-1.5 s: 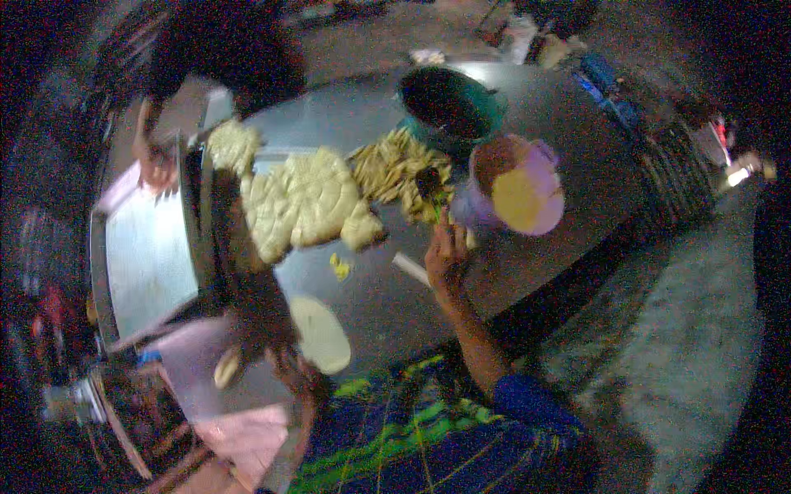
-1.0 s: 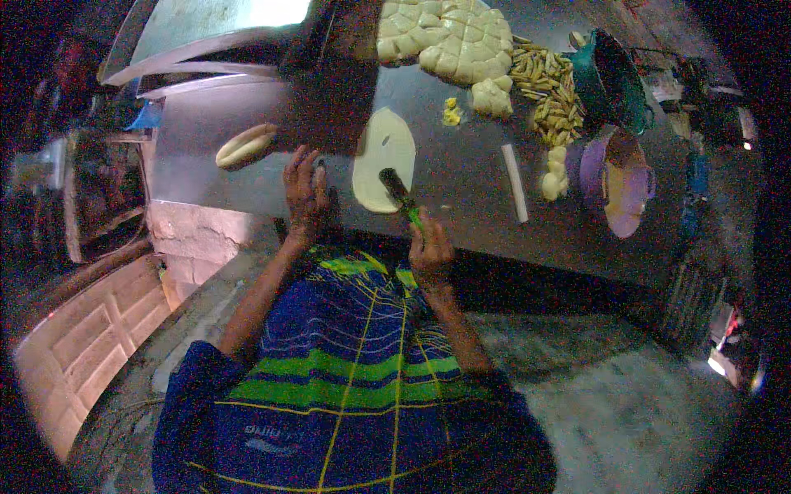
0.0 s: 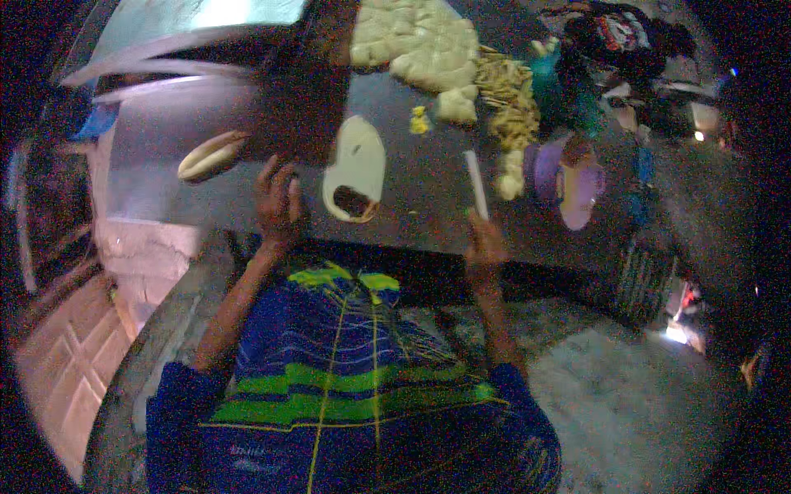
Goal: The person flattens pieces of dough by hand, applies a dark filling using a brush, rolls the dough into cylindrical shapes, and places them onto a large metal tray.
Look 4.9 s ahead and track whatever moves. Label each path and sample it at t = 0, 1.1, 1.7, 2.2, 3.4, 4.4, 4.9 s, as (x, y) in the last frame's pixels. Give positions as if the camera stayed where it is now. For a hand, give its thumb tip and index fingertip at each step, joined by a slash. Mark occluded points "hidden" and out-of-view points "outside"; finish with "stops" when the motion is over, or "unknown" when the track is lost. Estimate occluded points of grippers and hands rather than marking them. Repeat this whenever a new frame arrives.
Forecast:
oval piece of dough: (353, 169) (353, 169) (353, 169) (353, 169) (372, 153) stops
left hand: (294, 183)/(290, 166) (281, 186)/(276, 170) (283, 187)/(278, 174) (287, 190)/(283, 172) (333, 214)/(351, 195) (326, 193)/(346, 175) (341, 211)/(337, 175)
right hand: (477, 237)/(475, 215) (513, 133)/(517, 126) (501, 140)/(504, 133) (508, 129)/(509, 124) (382, 213)/(377, 203) (391, 202)/(382, 179) (383, 210)/(392, 185)

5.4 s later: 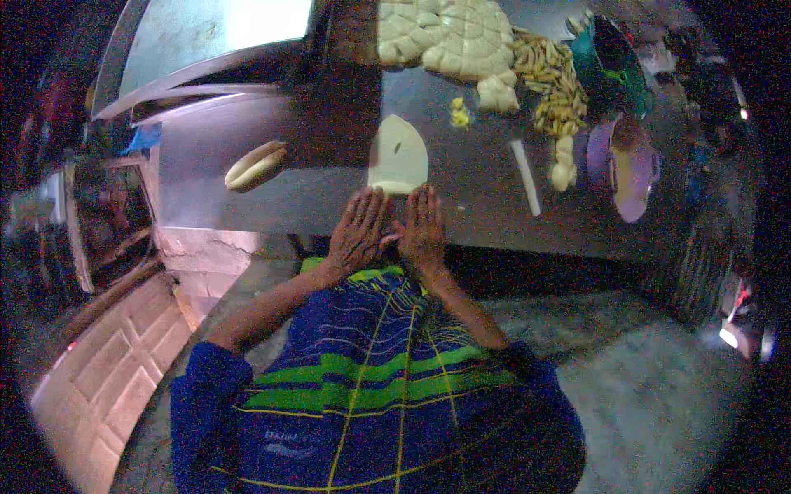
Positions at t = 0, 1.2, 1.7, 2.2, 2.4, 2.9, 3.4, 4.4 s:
oval piece of dough: (398, 157) (393, 144) (390, 121) (383, 118) (362, 143) (268, 185) (284, 185) (278, 184)
left hand: (394, 238)/(384, 197) (409, 196)/(378, 148) (382, 130)/(362, 114) (360, 133)/(356, 128) (341, 161)/(338, 149) (253, 202)/(246, 189) (263, 206)/(258, 194) (244, 201)/(240, 194)
right hand: (395, 222)/(414, 191) (398, 190)/(414, 149) (388, 134)/(408, 88) (405, 119)/(402, 106) (383, 140)/(376, 129) (302, 178)/(296, 170) (328, 171)/(319, 164) (331, 161)/(321, 152)

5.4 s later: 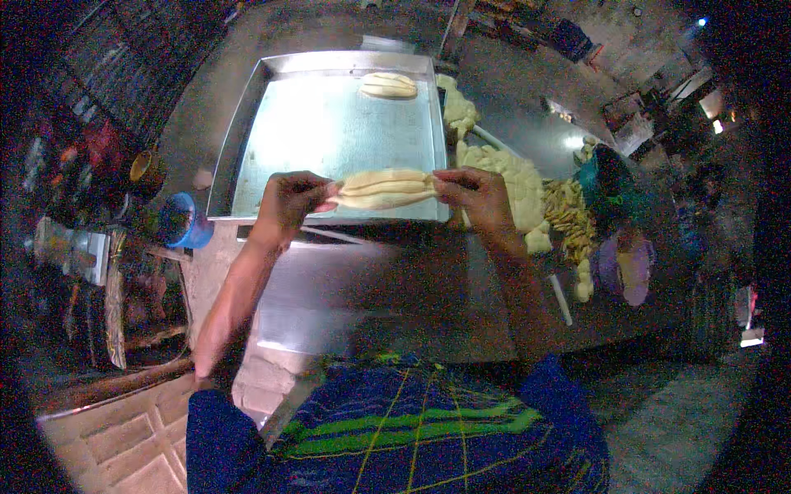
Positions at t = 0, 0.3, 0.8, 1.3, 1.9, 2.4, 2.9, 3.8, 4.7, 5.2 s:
pale piece of dough: hidden hidden hidden hidden hidden hidden hidden (493, 231) (501, 273) (507, 291)
small dough lump: hidden hidden hidden hidden hidden hidden hidden (504, 222) (521, 277) (530, 260)
elongated dough scrap: hidden hidden hidden hidden hidden hidden hidden hidden (546, 280) (570, 290)
left hand: (334, 186)/(335, 188) (350, 177)/(344, 176) (350, 193)/(348, 179) (342, 181)/(342, 174) (346, 186)/(346, 174) (289, 165)/(295, 152) (437, 314)/(434, 312) (484, 235)/(477, 224) (495, 270)/(492, 262) (531, 241)/(527, 233)
right hand: (438, 182)/(434, 177) (424, 178)/(423, 176) (430, 195)/(431, 175) (426, 179)/(428, 174) (425, 179)/(425, 177) (441, 191)/(445, 179) (552, 284)/(555, 278) (504, 233)/(502, 224) (540, 286)/(547, 279) (576, 293)/(576, 284)

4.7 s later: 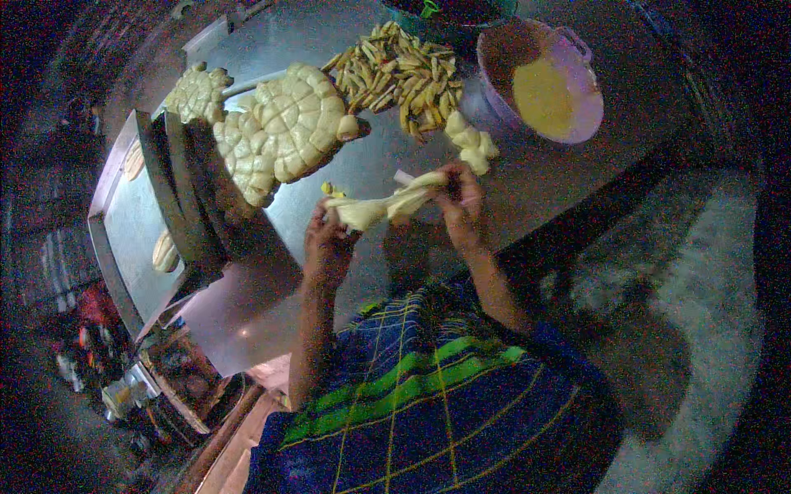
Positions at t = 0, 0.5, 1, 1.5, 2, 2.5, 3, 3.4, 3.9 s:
pale piece of dough: (356, 214) (380, 229) (403, 244) (340, 285) (268, 307) (275, 310) (300, 300) (351, 245) (353, 238)
small dough lump: (377, 210) (373, 183) (368, 153) stops
elongated dough scrap: (420, 191) (473, 184) (537, 174) (522, 167) stops
left hand: (346, 215)/(343, 204) (383, 141)/(380, 128) (380, 204)/(408, 213) (326, 287)/(328, 282) (261, 315)/(267, 304) (261, 319)/(268, 308) (308, 309)/(299, 293) (356, 257)/(345, 240) (355, 250)/(342, 239)
right hand: (432, 192)/(440, 174) (494, 177)/(497, 157) (555, 185)/(557, 166) (414, 260)/(407, 236) (325, 334)/(304, 290) (323, 287)/(316, 256) (412, 268)/(398, 233) (396, 239)/(389, 212) (369, 245)/(356, 233)

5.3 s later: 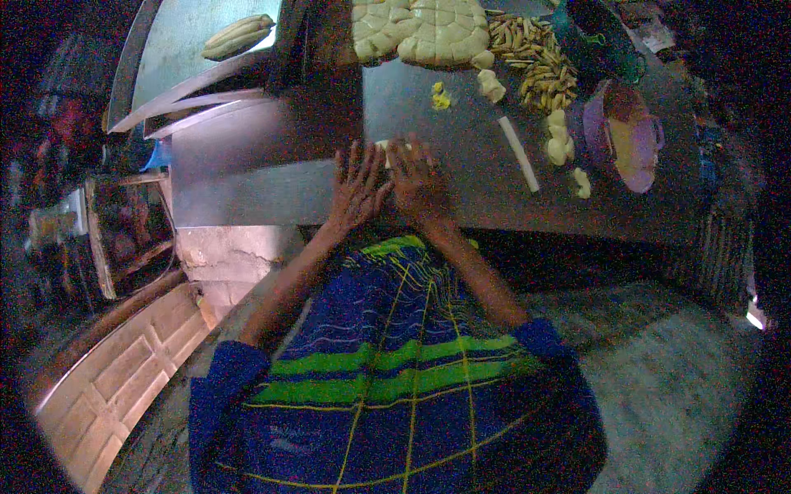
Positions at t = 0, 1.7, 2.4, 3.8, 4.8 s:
white rolling pin: (519, 153) (386, 136) (404, 186) (410, 126) (408, 120)
pale piece of dough: (386, 153) (387, 140) (400, 167) stops
left hand: (387, 187)/(379, 152) (370, 111)/(344, 83) (387, 176)/(370, 149) (375, 82)/(362, 58) (407, 79)/(390, 46)
right hand: (391, 177)/(395, 147) (402, 142)/(394, 122) (438, 197)/(421, 172) (414, 107)/(416, 88) (417, 132)/(415, 120)

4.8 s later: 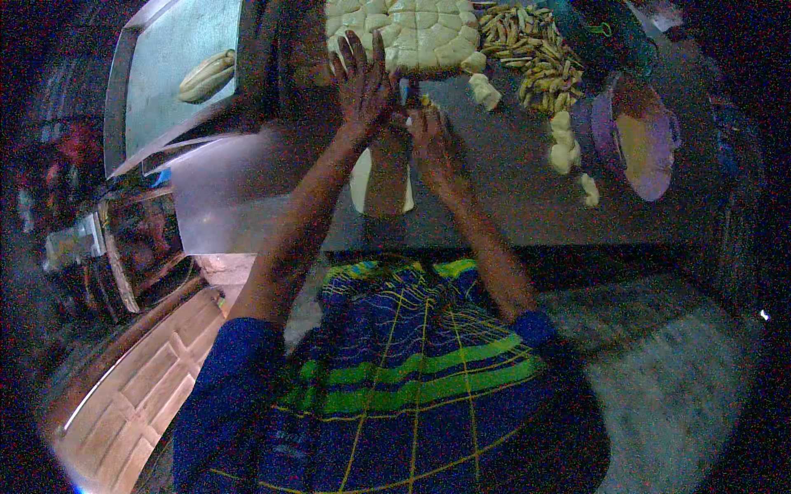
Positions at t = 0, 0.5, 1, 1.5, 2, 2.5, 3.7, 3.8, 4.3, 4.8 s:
green-handled brush: (597, 30) (597, 30) (597, 30) (597, 30) (597, 30) (605, 27) (610, 25) (604, 21) (607, 29) (451, 170)
white rolling pin: (398, 120) (399, 176) (401, 216) (404, 115) (498, 146) (535, 155) stops
left hand: (398, 70)/(372, 36) (387, 159)/(360, 131) (393, 220)/(380, 189) (396, 90)/(375, 65) (340, 150)/(322, 134) (332, 175)/(311, 157) unknown
right hand: (414, 129)/(411, 115) (421, 184)/(404, 171) (435, 220)/(419, 205) (411, 138)/(402, 115) (501, 169)/(506, 148) (595, 41)/(607, 26) (614, 40)/(615, 38) (610, 37)/(607, 37) (611, 40)/(600, 30) (481, 187)/(477, 167)

